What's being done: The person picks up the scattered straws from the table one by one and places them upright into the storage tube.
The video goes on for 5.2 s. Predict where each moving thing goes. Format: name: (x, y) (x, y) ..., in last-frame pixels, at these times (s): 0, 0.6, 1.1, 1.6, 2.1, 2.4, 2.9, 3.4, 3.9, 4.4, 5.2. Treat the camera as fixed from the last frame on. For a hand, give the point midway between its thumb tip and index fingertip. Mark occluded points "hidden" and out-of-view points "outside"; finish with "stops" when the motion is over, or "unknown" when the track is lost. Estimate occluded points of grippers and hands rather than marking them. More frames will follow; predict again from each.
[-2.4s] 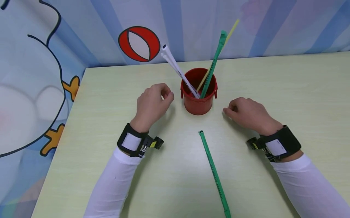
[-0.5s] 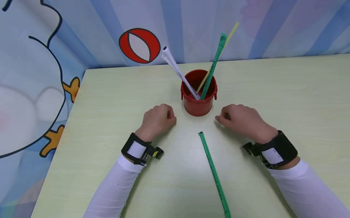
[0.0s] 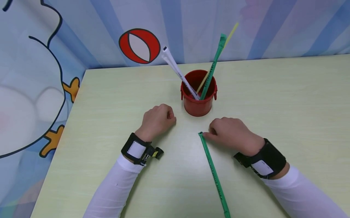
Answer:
green paper-wrapped straw: (215, 176) (215, 176) (220, 173) (219, 166) (217, 154) (216, 149) (217, 142) (218, 137) (220, 129) (223, 109) (233, 64)
right hand: (208, 136) (206, 144) (208, 143) (210, 136) (212, 125) (211, 120) (213, 115) (215, 109) (218, 101) (225, 83) (245, 35)

